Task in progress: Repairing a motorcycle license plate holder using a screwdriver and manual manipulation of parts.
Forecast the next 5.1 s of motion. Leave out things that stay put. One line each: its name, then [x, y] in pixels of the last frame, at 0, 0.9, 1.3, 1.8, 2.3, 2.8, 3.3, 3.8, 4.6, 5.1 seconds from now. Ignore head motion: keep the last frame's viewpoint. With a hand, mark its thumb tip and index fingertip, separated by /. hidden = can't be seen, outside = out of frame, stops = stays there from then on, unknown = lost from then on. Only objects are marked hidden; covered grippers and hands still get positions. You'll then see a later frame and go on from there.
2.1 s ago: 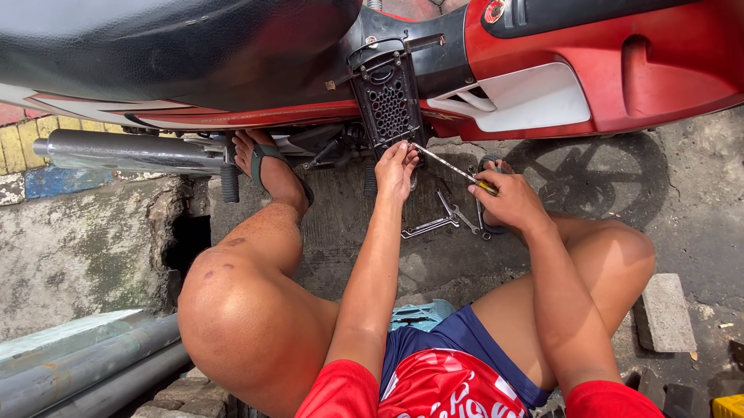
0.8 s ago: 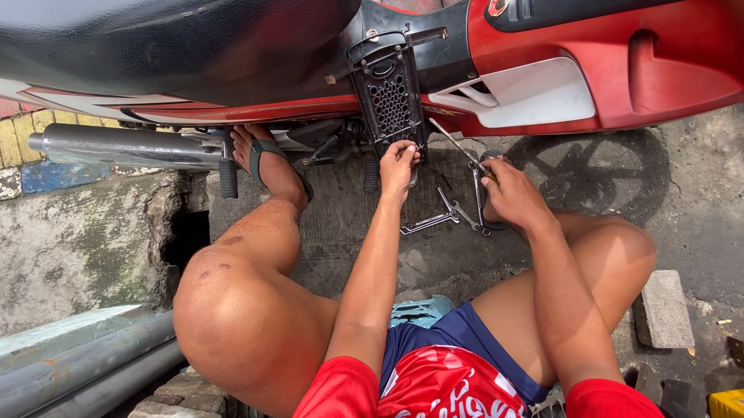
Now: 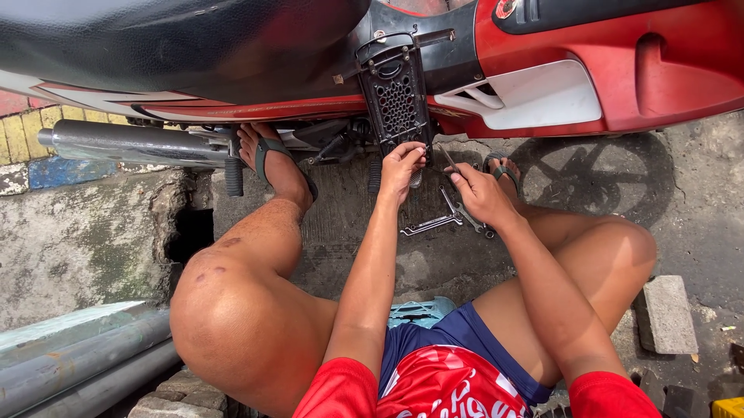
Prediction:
yellow-handled screwdriver: [457, 172] [443, 175] [442, 170] [438, 175] [439, 173] [439, 174] hidden hidden [443, 161] [439, 154]
small metal screw: [423, 156] hidden hidden [428, 162] [426, 161] [428, 162] [428, 162] [430, 161] [427, 140] [421, 133]
right hand: [456, 176]/[449, 173] [445, 179]/[425, 158] [446, 173]/[429, 157] [437, 175]/[428, 159] [436, 172]/[427, 156] [436, 173]/[427, 158] [434, 169]/[429, 158] [435, 168]/[431, 160] [431, 143]/[430, 137] [424, 139]/[422, 133]

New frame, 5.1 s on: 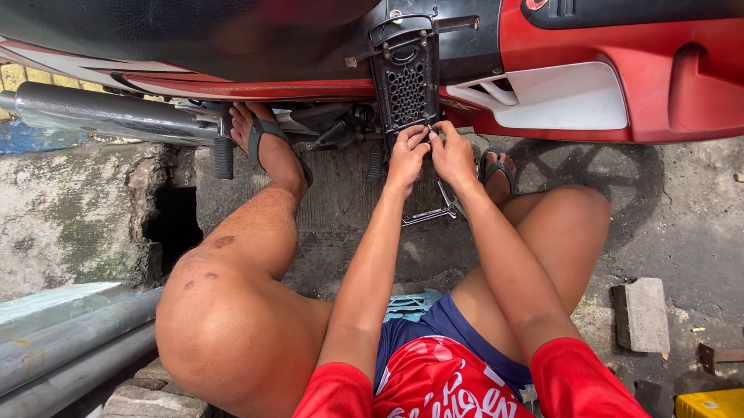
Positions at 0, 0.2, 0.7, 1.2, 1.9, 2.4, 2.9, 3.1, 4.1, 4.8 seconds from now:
yellow-handled screwdriver: [448, 153] [447, 154] [450, 156] [452, 174] [455, 182] [455, 185] [461, 177] [445, 171] [466, 173] [461, 173]
left hand: [428, 148]/[422, 127] [428, 148]/[422, 127] [428, 146]/[422, 126] [433, 159]/[431, 150] [466, 203]/[473, 200] [463, 195]/[471, 196] [462, 191]/[466, 191] [445, 177]/[450, 179] [464, 168]/[477, 162] [461, 168]/[471, 153]
right hand: [433, 136]/[431, 129] [433, 136]/[431, 128] [432, 131]/[431, 127] [430, 142]/[441, 140] [438, 131]/[432, 144] [433, 140]/[436, 148] [435, 130]/[433, 141] [438, 122]/[447, 131] [483, 189]/[492, 189] [474, 193]/[489, 176]

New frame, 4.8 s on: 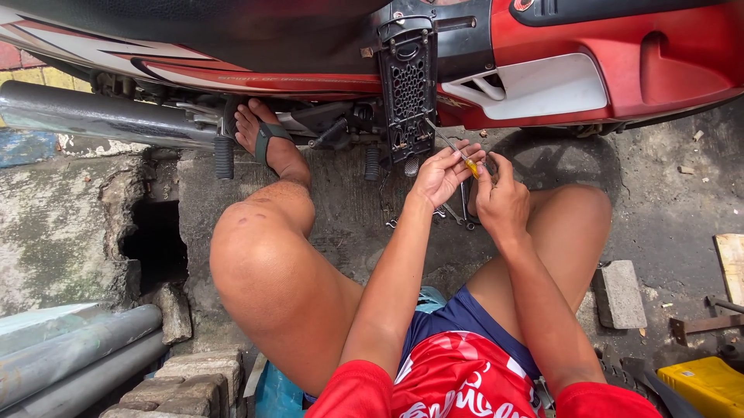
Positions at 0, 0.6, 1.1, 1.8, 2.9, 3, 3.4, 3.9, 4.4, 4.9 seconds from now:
right hand: [479, 171]/[491, 156] [465, 193]/[486, 171] [479, 168]/[481, 186] [476, 176]/[489, 175] [470, 183]/[492, 190] [469, 179]/[491, 196] [475, 183]/[500, 160] [476, 175]/[495, 184] [477, 169]/[492, 189] [478, 180]/[495, 170]

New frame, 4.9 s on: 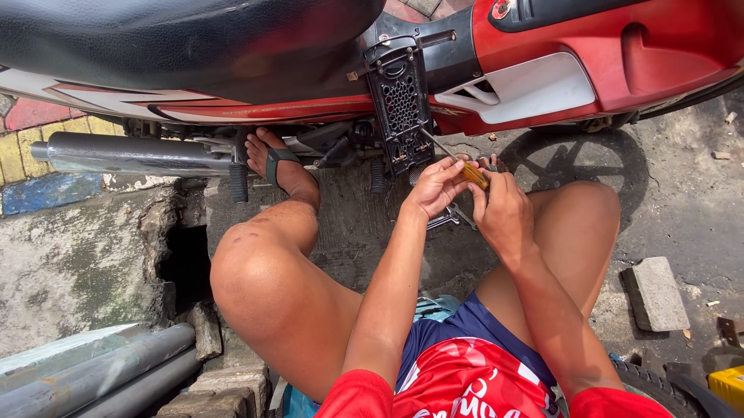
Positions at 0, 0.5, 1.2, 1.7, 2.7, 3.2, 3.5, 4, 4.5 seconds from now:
left hand: [461, 162]/[468, 156] [464, 155]/[459, 167] [448, 150]/[457, 156] [455, 153]/[459, 158] [458, 156]/[464, 151] [464, 158]/[467, 152] [466, 154]/[463, 158] [466, 162]/[468, 155] [463, 156]/[466, 149]
right hand: [469, 185]/[485, 174] [456, 196]/[476, 170] [454, 185]/[451, 183] [458, 202]/[463, 212] [471, 178]/[495, 187] [472, 183]/[484, 165] [474, 176]/[496, 182] [479, 175]/[499, 186] [472, 180]/[485, 166]

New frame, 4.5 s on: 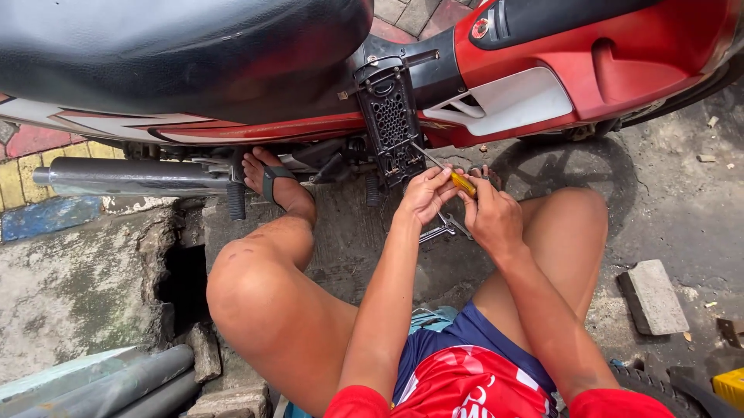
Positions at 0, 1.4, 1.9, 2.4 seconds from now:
left hand: [451, 170]/[453, 163] [429, 167]/[438, 167] [433, 162]/[439, 160] [441, 163]/[448, 157]

